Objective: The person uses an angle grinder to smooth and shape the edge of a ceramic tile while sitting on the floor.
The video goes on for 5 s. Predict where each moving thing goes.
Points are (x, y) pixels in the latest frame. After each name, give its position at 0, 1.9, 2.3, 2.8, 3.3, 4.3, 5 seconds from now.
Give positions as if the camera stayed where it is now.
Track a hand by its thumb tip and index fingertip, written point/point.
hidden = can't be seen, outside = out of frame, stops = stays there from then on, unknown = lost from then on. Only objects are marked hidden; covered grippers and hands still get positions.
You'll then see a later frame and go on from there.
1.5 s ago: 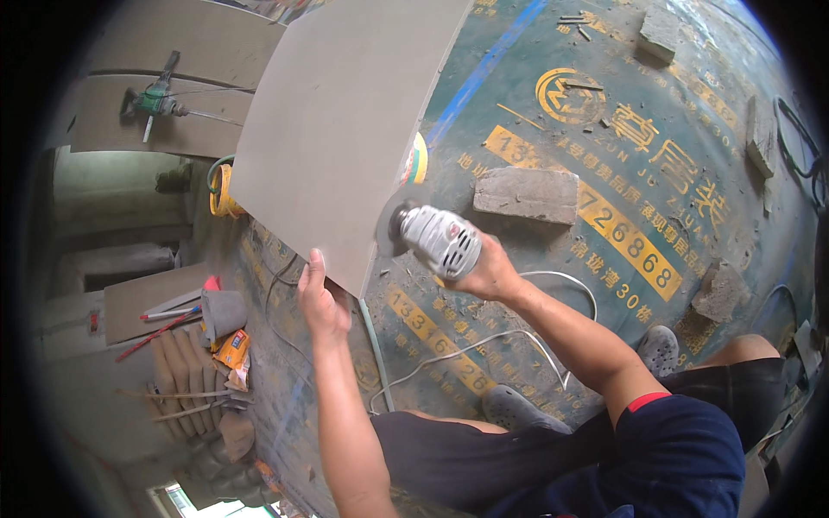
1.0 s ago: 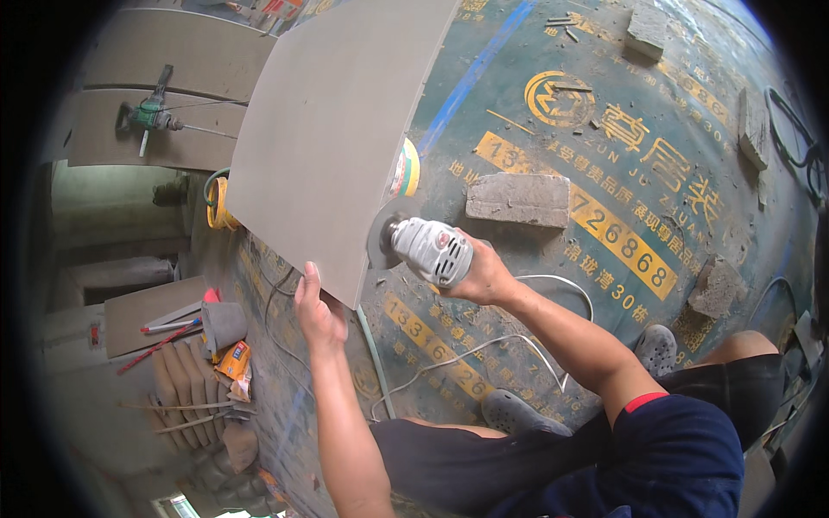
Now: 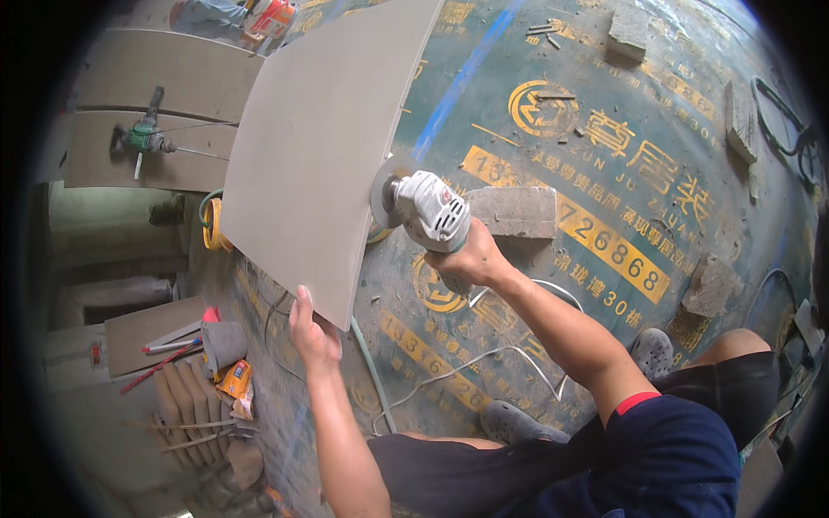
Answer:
angle grinder: (427, 211) (468, 70) (454, 131) (432, 206) (419, 260) (414, 271) (419, 278)
large gray ceramic tile: (324, 158) (318, 137) (317, 142) (319, 147) (315, 155) stops
right hand: (431, 261)/(430, 227) (459, 87)/(454, 83) (447, 162)/(442, 149) (435, 252)/(431, 221) (425, 295)/(423, 246) (425, 303)/(419, 251) (430, 306)/(426, 256)

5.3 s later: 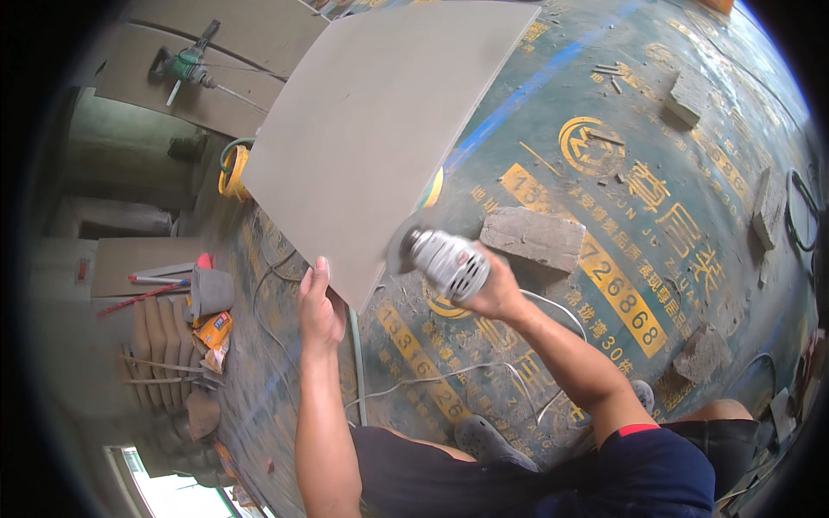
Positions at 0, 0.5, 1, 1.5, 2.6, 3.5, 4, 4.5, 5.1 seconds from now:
angle grinder: (444, 262) (429, 294) (435, 290) (424, 304) (435, 287) (438, 278) (462, 235) (457, 236) (456, 228)
right hand: (448, 294)/(456, 250) (437, 320)/(441, 272) (440, 319)/(448, 270) (433, 326)/(436, 279) (438, 313)/(444, 267) (442, 308)/(450, 261) (458, 281)/(465, 232) (458, 276)/(463, 233) (463, 268)/(466, 222)

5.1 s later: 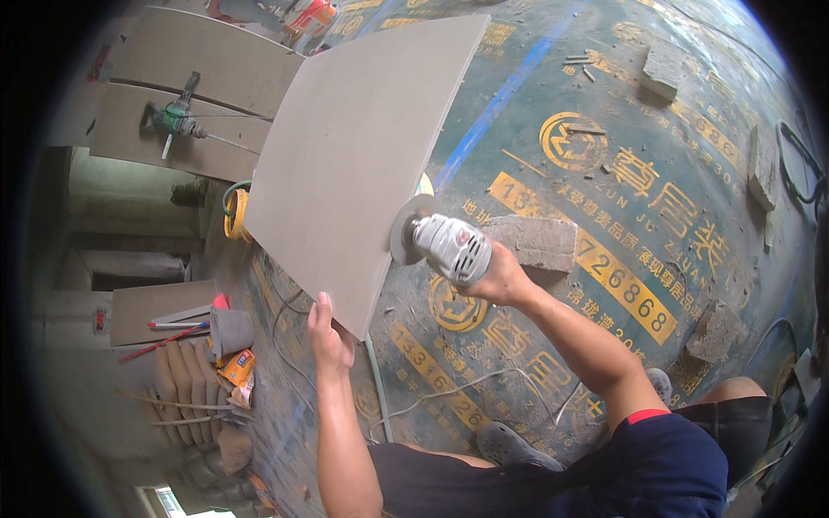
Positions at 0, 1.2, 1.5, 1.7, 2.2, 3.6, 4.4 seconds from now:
angle grinder: (448, 246) (433, 295) (443, 284) (431, 305) (425, 321) (432, 313) (427, 325)
right hand: (459, 284)/(457, 238) (443, 320)/(443, 275) (452, 317)/(453, 261) (442, 327)/(443, 281) (445, 335)/(436, 296) (441, 333)/(437, 293) (441, 335)/(433, 299)

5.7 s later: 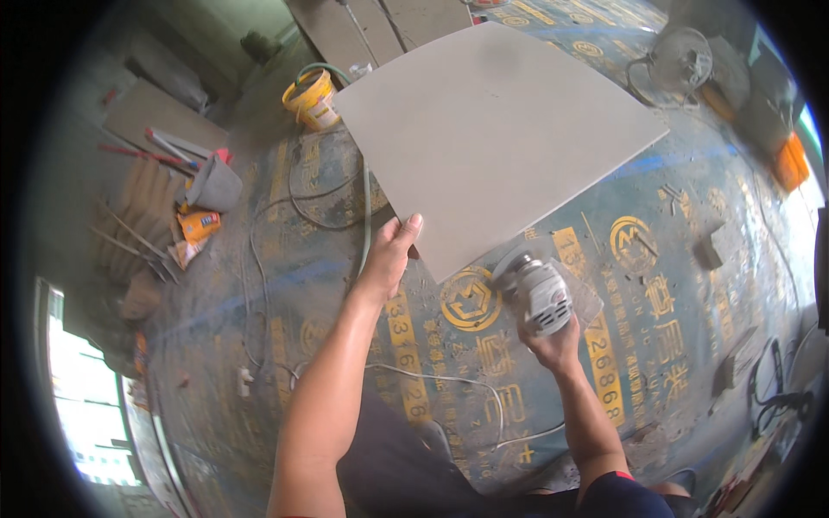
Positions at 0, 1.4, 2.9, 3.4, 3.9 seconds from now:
angle grinder: (540, 294) (508, 304) (474, 310) (500, 313) (509, 304)
right hand: (517, 327)/(538, 288) (511, 354)/(536, 310) (458, 336)/(488, 296) (500, 356)/(524, 311) (516, 351)/(541, 309)

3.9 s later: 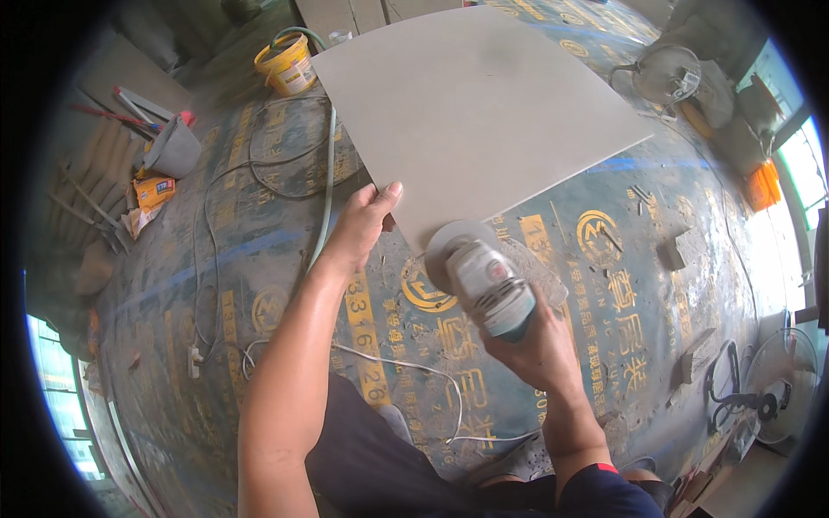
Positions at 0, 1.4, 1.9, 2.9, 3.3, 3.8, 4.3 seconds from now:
angle grinder: (486, 285) (539, 251) (589, 218) (536, 215) (494, 227) (555, 207) (525, 217)
large gray ceramic tile: (466, 114) (476, 112) (486, 116) (476, 116) (480, 116) stops
left hand: (397, 184)/(405, 196) (387, 184)/(397, 186) (377, 185)/(389, 188) (361, 180)/(379, 180) (363, 180)/(379, 180) unknown
right hand: (492, 334)/(518, 292) (537, 302)/(557, 261) (572, 247)/(583, 226) (513, 246)/(529, 217) (481, 263)/(509, 223) (533, 231)/(544, 208) (507, 249)/(521, 219)

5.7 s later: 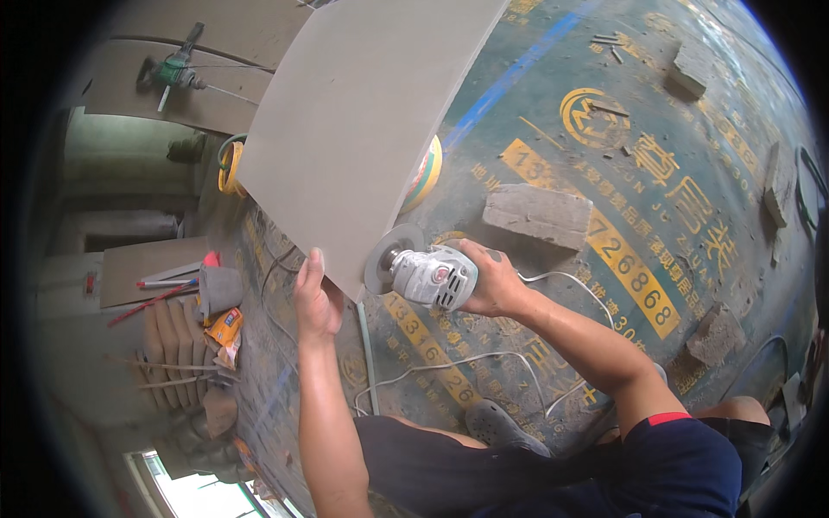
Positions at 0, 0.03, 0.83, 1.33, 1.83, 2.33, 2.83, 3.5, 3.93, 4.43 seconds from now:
angle grinder: (427, 276) (429, 274) (439, 274) (437, 281) (437, 283) (436, 281) (436, 274) (444, 257) (443, 260) (439, 268)

